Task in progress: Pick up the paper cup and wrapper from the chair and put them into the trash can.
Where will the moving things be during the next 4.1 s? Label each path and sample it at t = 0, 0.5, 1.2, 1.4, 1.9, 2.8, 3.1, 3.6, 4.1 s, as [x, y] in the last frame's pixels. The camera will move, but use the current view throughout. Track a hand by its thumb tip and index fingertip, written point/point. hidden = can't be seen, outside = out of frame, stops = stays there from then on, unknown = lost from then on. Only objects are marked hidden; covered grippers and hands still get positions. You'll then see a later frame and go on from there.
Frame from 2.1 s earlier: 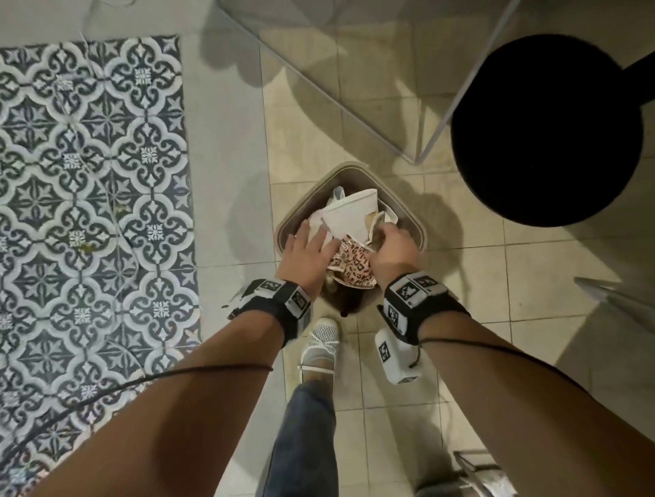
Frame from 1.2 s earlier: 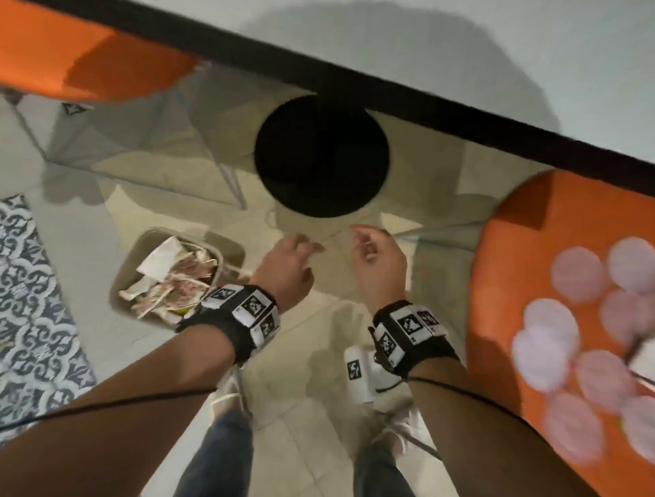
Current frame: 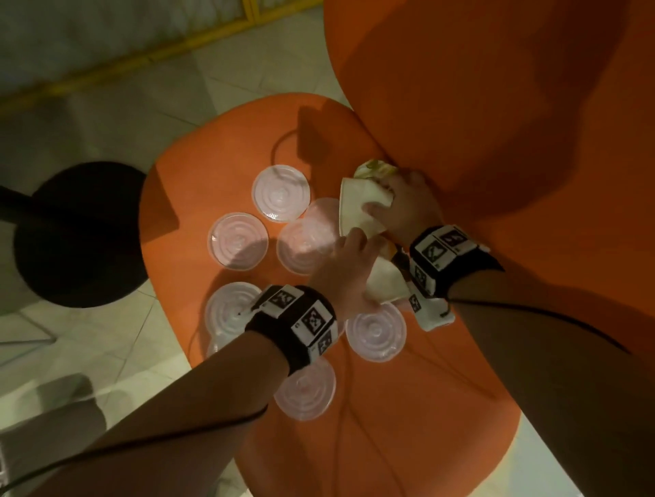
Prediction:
flattened white paper cup: [383, 277] [394, 297] [401, 309] [392, 296] [79, 410] outside outside outside outside
crushed paper cup with yellow-green wrapper: [365, 197] [366, 208] [383, 229] [380, 228] [109, 342] outside outside outside outside
left hand: [379, 310]/[380, 245] [379, 315]/[396, 253] [379, 307]/[406, 270] [367, 308]/[388, 268] [73, 422]/[31, 393] outside outside outside [60, 426]/[56, 368]
right hand: [366, 207]/[379, 184] [361, 225]/[399, 157] [388, 234]/[391, 207] [389, 229]/[390, 202] [138, 335]/[154, 298] outside outside outside [101, 355]/[89, 339]

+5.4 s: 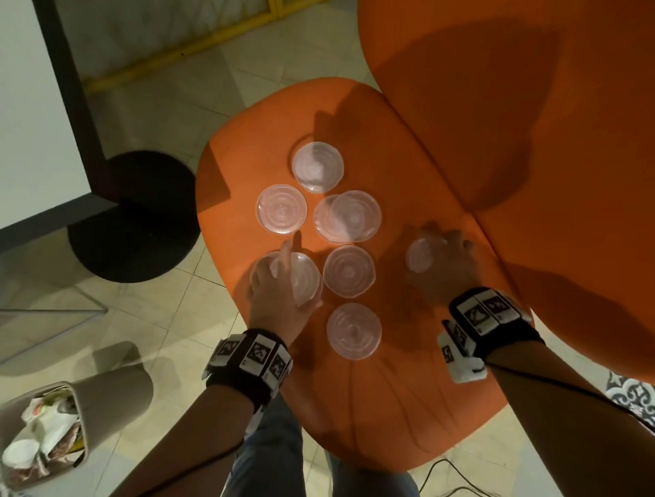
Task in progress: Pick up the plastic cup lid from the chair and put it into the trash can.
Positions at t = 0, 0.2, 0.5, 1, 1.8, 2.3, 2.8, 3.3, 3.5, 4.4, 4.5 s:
clear plastic cup lids: [295, 279] [292, 281] [297, 277] [301, 281] [293, 221] [327, 168] [313, 182] [353, 221] [345, 234] outside outside
clear plastic cup lids: [427, 255] [369, 312] [346, 329] [343, 274] [358, 268] [359, 187] [373, 200] [392, 226] [394, 239] outside outside
left hand: [323, 299]/[284, 241] [322, 311]/[303, 253] [317, 301]/[296, 247] [323, 304]/[304, 254] [304, 251]/[295, 201] [329, 197]/[343, 148] [324, 212]/[311, 155] [362, 246]/[367, 197] [357, 261]/[355, 210] outside outside
right hand: [405, 276]/[419, 233] [350, 336]/[362, 284] [329, 359]/[337, 302] [323, 300]/[334, 252] [341, 297]/[352, 248] [345, 213]/[357, 168] [356, 222]/[373, 182] [376, 252]/[388, 207] [377, 265]/[394, 216] outside outside

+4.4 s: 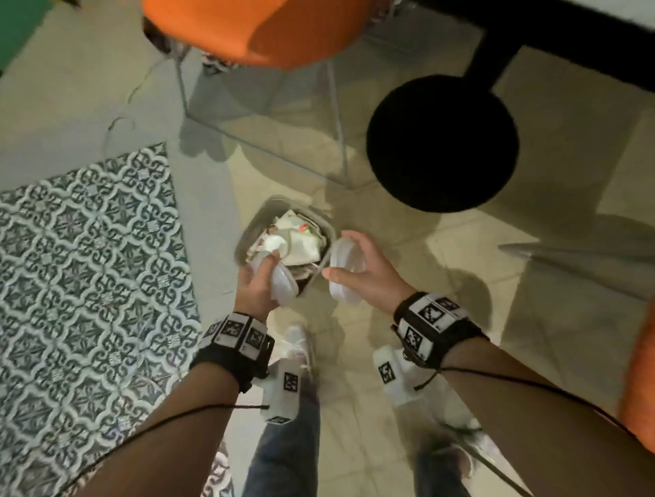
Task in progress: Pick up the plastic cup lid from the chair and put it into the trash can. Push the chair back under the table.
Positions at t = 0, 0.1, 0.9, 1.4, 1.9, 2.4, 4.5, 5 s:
clear plastic cup lids: [275, 279] [259, 273] [258, 237] [260, 227] [255, 225] [250, 222] hidden hidden
clear plastic cup lids: [346, 271] [311, 249] [275, 220] [269, 212] [270, 214] [277, 208] hidden hidden
left hand: [280, 255]/[274, 261] [257, 246]/[255, 258] [268, 238]/[254, 225] [262, 229]/[258, 219] [273, 235]/[263, 216] [268, 237]/[258, 214] unknown
right hand: [328, 273]/[345, 234] [292, 256]/[308, 218] [268, 232]/[269, 207] [259, 212]/[269, 202] [276, 205]/[275, 200] [286, 209]/[298, 186] unknown

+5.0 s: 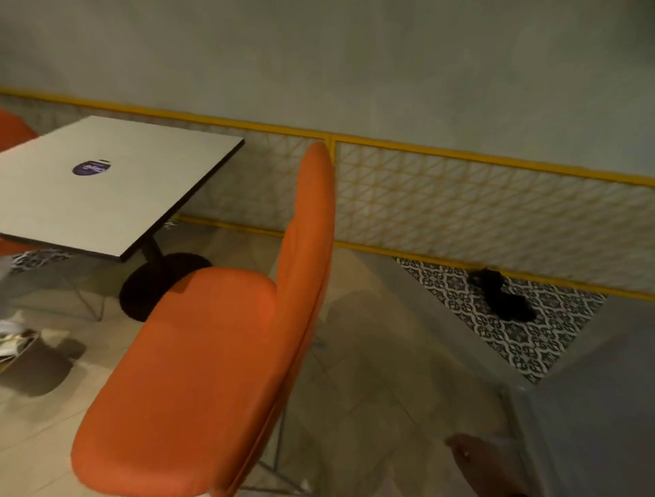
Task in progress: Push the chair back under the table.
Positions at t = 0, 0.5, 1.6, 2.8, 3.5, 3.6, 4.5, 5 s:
orange padded chair: [241, 348] [241, 348] [274, 331] [285, 266] [255, 232] [254, 227] [232, 206] [211, 198]

